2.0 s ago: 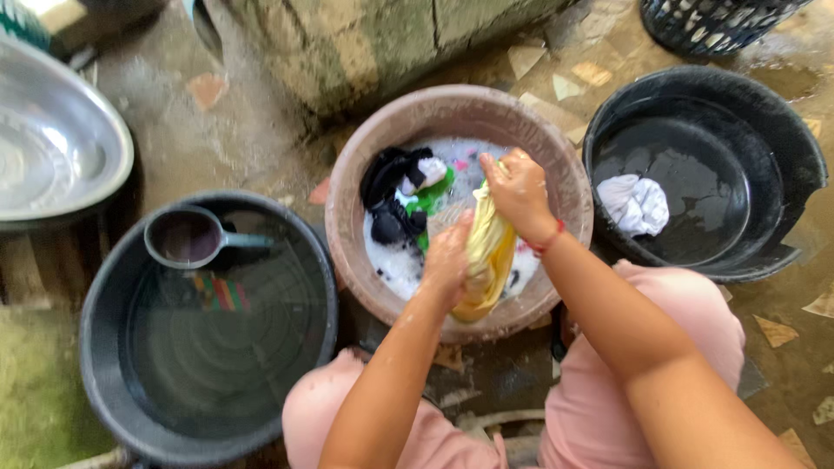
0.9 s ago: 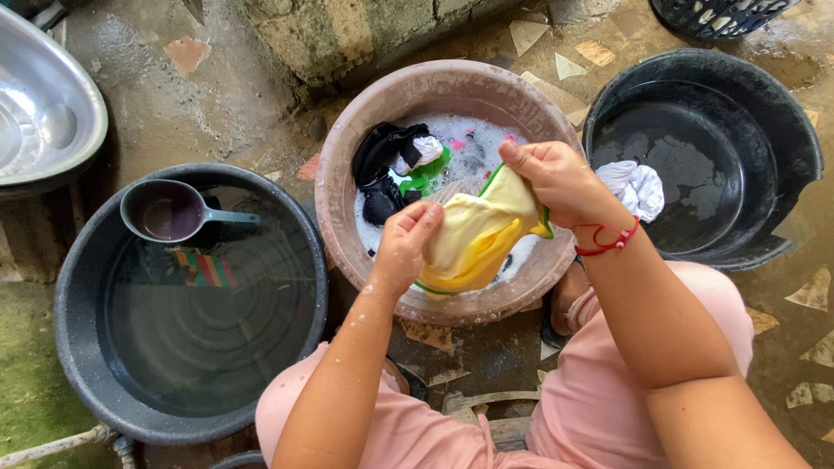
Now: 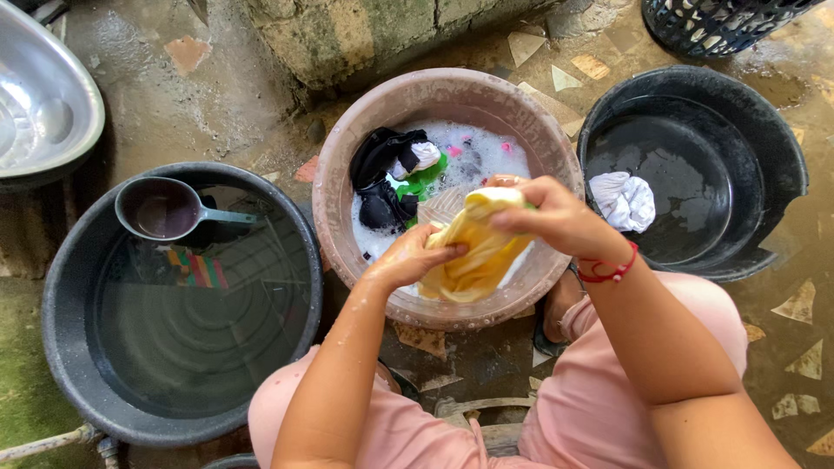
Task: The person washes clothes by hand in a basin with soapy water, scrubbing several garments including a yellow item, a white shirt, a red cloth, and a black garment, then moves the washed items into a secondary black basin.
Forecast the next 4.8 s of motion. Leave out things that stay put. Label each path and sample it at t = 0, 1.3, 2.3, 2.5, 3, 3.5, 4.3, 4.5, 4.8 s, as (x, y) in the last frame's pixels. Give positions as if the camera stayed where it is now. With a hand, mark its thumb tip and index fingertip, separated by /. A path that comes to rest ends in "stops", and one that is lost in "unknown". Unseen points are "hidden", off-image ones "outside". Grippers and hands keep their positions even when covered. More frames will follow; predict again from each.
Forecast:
yellow garment with green trim: (480, 245) (472, 230) (481, 207) (482, 245) (438, 195) (479, 215) (460, 224) (433, 211) (467, 219)
left hand: (467, 252)/(454, 243) (416, 173)/(410, 185) (443, 188)/(455, 197) (470, 197)/(466, 208) (361, 154)/(390, 170) (449, 202)/(477, 222) (426, 191)/(461, 193) (412, 188)/(458, 186) (453, 203)/(487, 200)
right hand: (499, 222)/(485, 221) (515, 201)/(505, 213) (447, 197)/(459, 205) (472, 169)/(472, 175) (480, 182)/(462, 172) (483, 127)/(492, 138) (496, 179)/(494, 188) (483, 189)/(468, 201) (449, 198)/(428, 198)

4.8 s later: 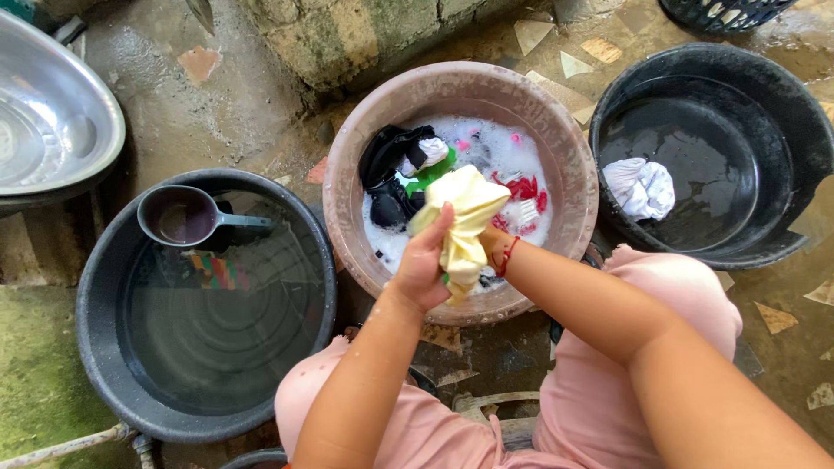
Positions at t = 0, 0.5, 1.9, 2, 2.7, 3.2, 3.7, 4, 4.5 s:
yellow garment with green trim: (463, 219) (427, 211) (435, 228) (433, 224) (471, 233) (458, 218) (490, 235) (506, 216) (657, 188)
left hand: (444, 203)/(478, 198) (363, 180)/(387, 177) (414, 259)/(398, 254) (415, 257)/(390, 234) (505, 262)/(489, 224) (417, 201)/(461, 192) (496, 204)/(504, 222) (502, 181)/(509, 189) (520, 178)/(506, 180)
right hand: (445, 199)/(425, 200) (460, 179)/(454, 176) (477, 243)/(484, 241) (476, 237)/(480, 239) (503, 189)/(464, 206) (477, 187)/(475, 190) (469, 269)/(474, 262) (515, 212)/(520, 210) (596, 192)/(595, 197)

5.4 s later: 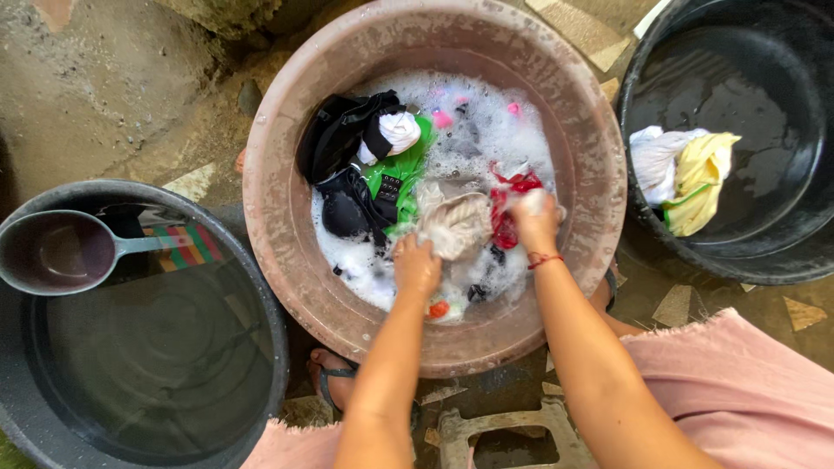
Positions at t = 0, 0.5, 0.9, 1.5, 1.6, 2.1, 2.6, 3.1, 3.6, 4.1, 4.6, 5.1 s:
beige and white striped garment: (457, 221) (426, 231) (363, 214) (399, 222) (395, 218) (402, 275) (412, 326) (355, 361) (407, 387) (400, 428) (386, 393) (422, 430)
left hand: (432, 249)/(429, 236) (403, 196)/(407, 189) (243, 194)/(233, 171) (414, 301)/(409, 298) (425, 286)/(422, 283) (404, 241)/(430, 229) (426, 264)/(451, 239) (284, 322)/(320, 247) (394, 275)/(417, 239) (373, 314)/(405, 268) (307, 337)/(359, 276) (372, 298)/(411, 263)
right hand: (511, 206)/(526, 200) (439, 201)/(437, 208) (504, 158)/(515, 138) (452, 232)/(469, 216) (451, 225)/(465, 214) (375, 337)/(388, 312) (446, 240)/(452, 204) (466, 226)/(427, 224) (431, 259)/(422, 243) (444, 265)/(428, 233) (437, 264)/(418, 256) (401, 325)/(400, 285)

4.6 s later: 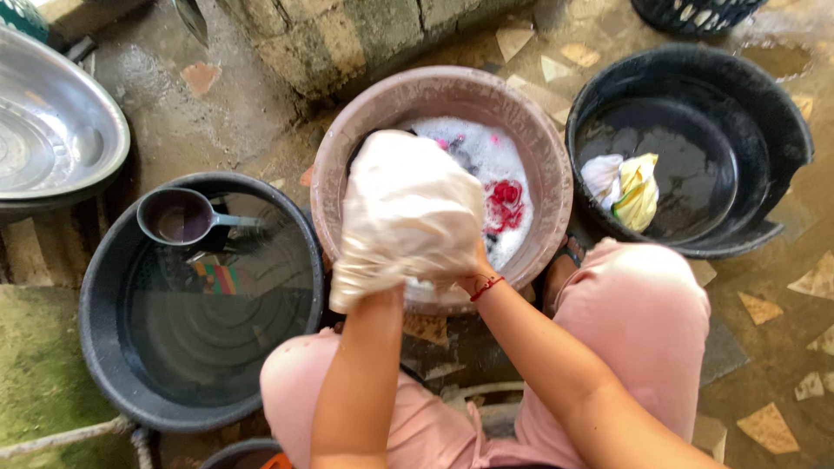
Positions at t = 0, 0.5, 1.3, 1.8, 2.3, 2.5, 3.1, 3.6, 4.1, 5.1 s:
beige and white striped garment: (410, 215) (431, 242) (442, 246) (407, 260) (432, 237) (408, 203) (447, 222) (442, 247) (437, 252) (461, 215)
left hand: (369, 186)/(399, 164) (400, 206)/(426, 194) (415, 216)/(444, 212) (402, 219)/(433, 214) (415, 208)/(448, 205) (348, 196)/(391, 177) (413, 221)/(450, 218) (447, 198)/(457, 205) (405, 230)/(426, 214) (436, 221)/(442, 222)
right hand: (442, 213)/(429, 214) (417, 230)/(417, 210) (431, 232)/(421, 224) (401, 257)/(393, 239) (448, 210)/(435, 205) (443, 211)/(433, 208) (472, 197)/(465, 194) (441, 231)/(439, 196) (379, 265)/(379, 249) (519, 107)/(474, 109)

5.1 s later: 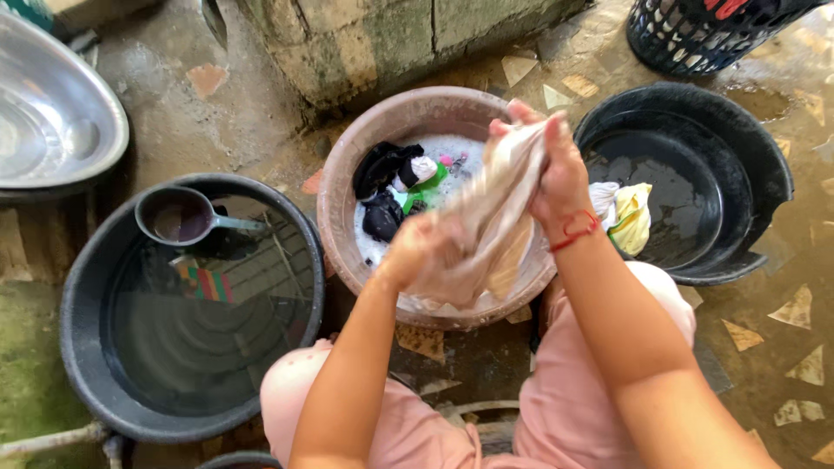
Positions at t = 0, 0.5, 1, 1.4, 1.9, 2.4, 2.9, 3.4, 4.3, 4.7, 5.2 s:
beige and white striped garment: (485, 221) (461, 248) (465, 216) (460, 249) (470, 243) (452, 248) (476, 222) (449, 256) (451, 242) (464, 230) (428, 239)
left hand: (459, 226)/(463, 228) (451, 203)/(461, 210) (412, 179)/(445, 191) (440, 206)/(457, 210) (451, 210)/(457, 219) (442, 206)/(460, 214) (459, 241)/(457, 231) (435, 208)/(455, 211) (440, 191)/(451, 193) (480, 259)/(486, 265) (422, 172)/(444, 184)
right hand: (551, 121)/(506, 120) (462, 162)/(462, 171) (499, 157)/(486, 154) (439, 223)/(439, 209) (454, 216)/(451, 212) (442, 194)/(447, 190) (503, 138)/(489, 138) (437, 207)/(452, 219) (436, 211)/(437, 202) (435, 180)/(456, 157) (464, 224)/(468, 195)

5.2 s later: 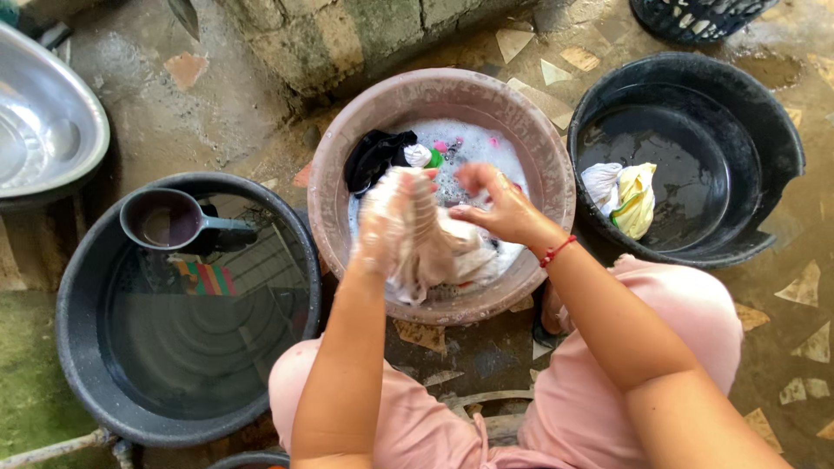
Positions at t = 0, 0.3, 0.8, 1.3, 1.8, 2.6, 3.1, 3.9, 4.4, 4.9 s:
beige and white striped garment: (417, 237) (387, 213) (423, 226) (416, 238) (411, 225) (442, 250) (439, 232) (383, 206) (426, 226) (429, 226)
left hand: (407, 168)/(432, 177) (321, 166)/(353, 143) (414, 196)/(434, 197) (391, 201)/(411, 206) (352, 170)/(367, 176) (419, 195)/(430, 205) (409, 184)/(445, 196) (363, 188)/(376, 193) (420, 200)/(434, 204) (403, 207)/(377, 199)
right hand: (456, 216)/(460, 184) (439, 230)/(437, 221) (409, 202)/(417, 212) (431, 193)/(437, 207) (455, 199)/(445, 186) (447, 182)/(450, 179) (386, 243)/(410, 244) (433, 234)/(440, 217) (426, 209)/(425, 218) (464, 192)/(458, 200)

